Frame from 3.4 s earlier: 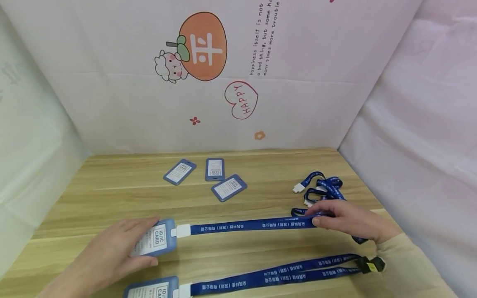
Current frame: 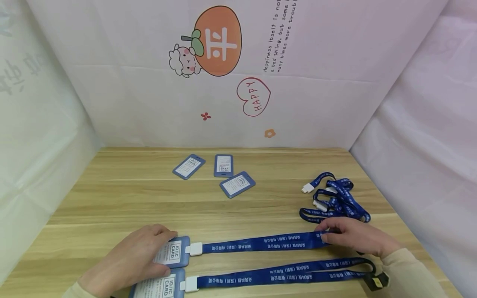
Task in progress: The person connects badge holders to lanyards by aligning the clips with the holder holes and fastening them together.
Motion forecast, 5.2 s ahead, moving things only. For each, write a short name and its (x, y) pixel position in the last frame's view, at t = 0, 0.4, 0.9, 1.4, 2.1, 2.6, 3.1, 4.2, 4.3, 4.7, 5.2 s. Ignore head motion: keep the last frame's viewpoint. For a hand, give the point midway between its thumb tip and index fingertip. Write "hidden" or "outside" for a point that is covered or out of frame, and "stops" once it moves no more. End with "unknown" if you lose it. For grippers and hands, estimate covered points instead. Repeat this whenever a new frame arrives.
blue lanyard with white clip: (322, 176) (322, 176) (322, 176) (322, 176) (322, 176) (322, 176) (322, 176) (316, 182) (316, 183) (309, 187) (308, 187)
right hand: (324, 235) (324, 236) (325, 237) (328, 239) (344, 237) (348, 239) (351, 237) (323, 186) (320, 186) (313, 183) (313, 186)

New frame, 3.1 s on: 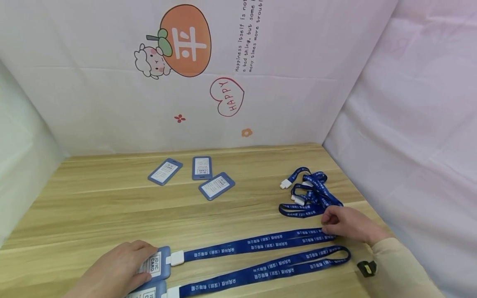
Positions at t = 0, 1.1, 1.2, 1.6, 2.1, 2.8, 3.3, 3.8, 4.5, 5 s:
blue lanyard with white clip: (300, 171) (293, 177) (293, 178) (287, 182) (286, 183) (287, 183) (289, 185) (305, 174) (333, 157) (338, 157)
right hand: (328, 227) (300, 181) (297, 181) (291, 178) (291, 182) (294, 185) (295, 187) (307, 167) (346, 131) (367, 103)

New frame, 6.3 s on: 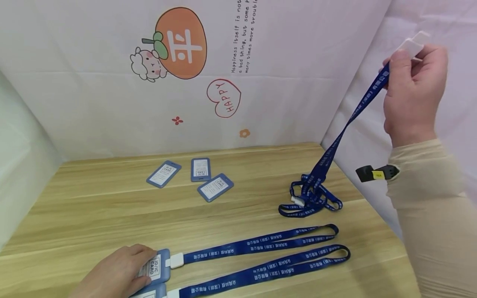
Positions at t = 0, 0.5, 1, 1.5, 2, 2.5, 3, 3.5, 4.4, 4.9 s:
blue lanyard with white clip: (344, 132) (332, 140) (312, 158) (299, 168) (282, 182) (268, 197) (263, 208) (261, 211) stops
right hand: (405, 49) (369, 80) (335, 110) (307, 132) (282, 153) (265, 174) (259, 185) (256, 189) (255, 193) (255, 193)

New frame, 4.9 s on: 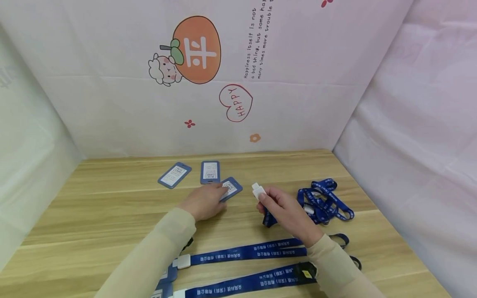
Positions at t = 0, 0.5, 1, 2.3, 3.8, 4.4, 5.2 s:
blue ID badge holder: (226, 190) (225, 192) (222, 196) (222, 198) (219, 203) (217, 205) (216, 214)
left hand: (232, 197) (229, 204) (225, 207) (225, 199) (223, 201) (224, 202) (224, 212)
right hand: (263, 198) (262, 199) (261, 200) (261, 201) (260, 203) (258, 203) (254, 204)

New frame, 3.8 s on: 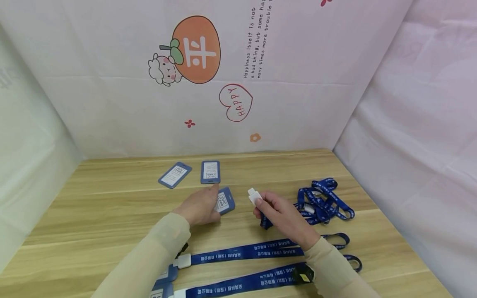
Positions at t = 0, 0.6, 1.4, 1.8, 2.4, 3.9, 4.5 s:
blue lanyard with white clip: (266, 222) (264, 220) (260, 220) (256, 218) (252, 216) (254, 219) (257, 221)
blue ID badge holder: (219, 203) (217, 205) (216, 213) (214, 217) (213, 217) (215, 219) (217, 220)
left hand: (224, 200) (224, 202) (224, 211) (223, 214) (222, 216) (225, 219) (226, 220)
right hand: (260, 203) (258, 202) (254, 203) (252, 207) (249, 214) (248, 218) (247, 222)

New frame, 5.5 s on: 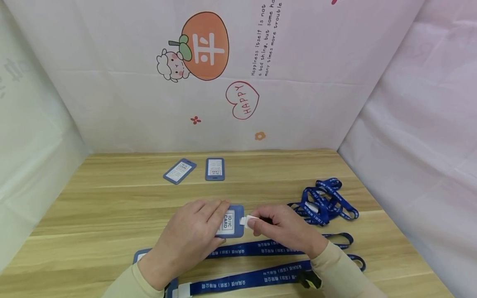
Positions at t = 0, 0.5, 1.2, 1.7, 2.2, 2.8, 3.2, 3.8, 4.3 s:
blue lanyard with white clip: (265, 220) (265, 222) (265, 221) (265, 221) (264, 222) (263, 212) (261, 207) (271, 201) (273, 198)
blue ID badge holder: (224, 222) (225, 223) (224, 223) (223, 225) (221, 226) (213, 219) (208, 217) (192, 214) (178, 213)
left hand: (234, 221) (235, 222) (235, 222) (235, 224) (233, 225) (223, 219) (218, 217) (202, 213) (189, 212)
right hand: (255, 225) (253, 226) (253, 224) (253, 224) (252, 225) (258, 214) (267, 205) (283, 200) (292, 198)

